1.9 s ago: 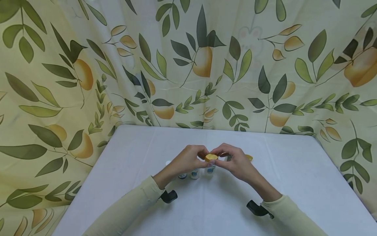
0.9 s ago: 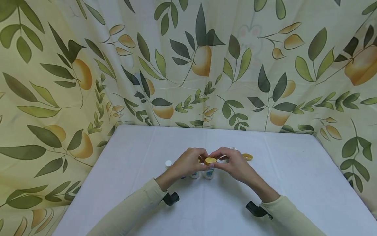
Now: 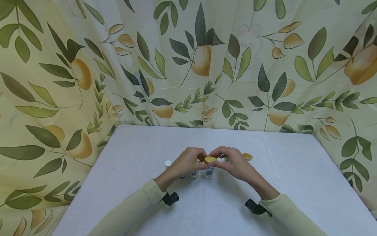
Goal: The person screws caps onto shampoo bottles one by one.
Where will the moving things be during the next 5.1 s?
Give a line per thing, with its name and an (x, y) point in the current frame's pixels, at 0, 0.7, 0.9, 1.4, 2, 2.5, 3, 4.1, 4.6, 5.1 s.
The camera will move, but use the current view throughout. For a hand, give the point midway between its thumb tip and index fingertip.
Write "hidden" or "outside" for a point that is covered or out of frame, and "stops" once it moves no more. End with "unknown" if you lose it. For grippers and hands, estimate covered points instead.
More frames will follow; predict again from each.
white shampoo bottle with teal label: hidden hidden (230, 158) (230, 158) (230, 158) (230, 158) (231, 157) (229, 155) (228, 148) (223, 141)
left hand: (216, 164) (217, 165) (221, 162) (229, 152) (237, 149) (238, 151) (239, 153) (237, 151) (236, 144) (229, 133)
right hand: (215, 160) (221, 157) (226, 153) (243, 143) (250, 149) (252, 155) (252, 156) (251, 157) (251, 153) (249, 151)

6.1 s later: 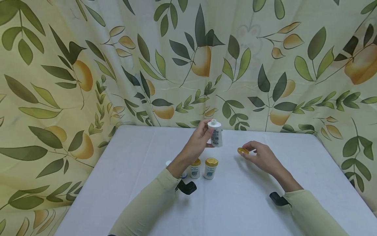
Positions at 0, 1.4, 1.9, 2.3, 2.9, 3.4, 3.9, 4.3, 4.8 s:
white shampoo bottle with teal label: (216, 134) (209, 132) (207, 133) (205, 133) (205, 136) (206, 138) (208, 140) (210, 141) (212, 142)
gold bottle cap: (243, 151) (236, 143) (234, 141) (231, 139) (231, 136) (230, 133) (228, 129) (225, 127) (220, 126)
left hand: (221, 124) (221, 127) (218, 129) (214, 131) (213, 133) (214, 135) (216, 138) (218, 139) (219, 139)
right hand: (249, 151) (242, 144) (239, 142) (236, 140) (235, 136) (234, 135) (232, 131) (232, 128) (228, 127)

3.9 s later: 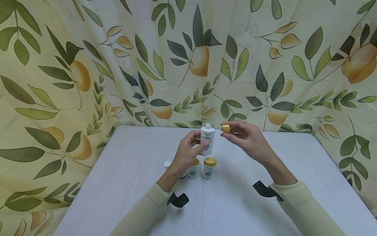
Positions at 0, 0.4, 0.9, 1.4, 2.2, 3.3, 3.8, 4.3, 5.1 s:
gold bottle cap: (226, 129) (223, 127) (218, 126) (217, 129) (216, 128) (216, 128) (214, 126) (216, 129) (216, 131)

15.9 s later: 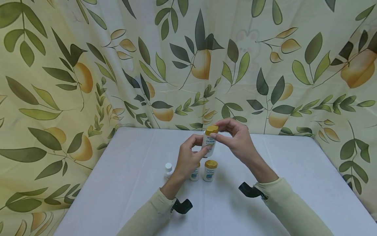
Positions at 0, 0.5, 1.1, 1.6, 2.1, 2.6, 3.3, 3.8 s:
white shampoo bottle with teal label: (209, 144) (209, 143) (210, 144) (210, 144) (209, 143) (210, 144) (212, 148) (219, 151)
gold bottle cap: (212, 130) (213, 129) (214, 129) (213, 130) (213, 130) (213, 132) (214, 136) (220, 140)
left hand: (216, 142) (216, 142) (217, 142) (217, 142) (217, 142) (216, 143) (218, 144) (226, 142)
right hand: (220, 130) (219, 130) (219, 131) (219, 131) (219, 131) (220, 132) (220, 137) (226, 139)

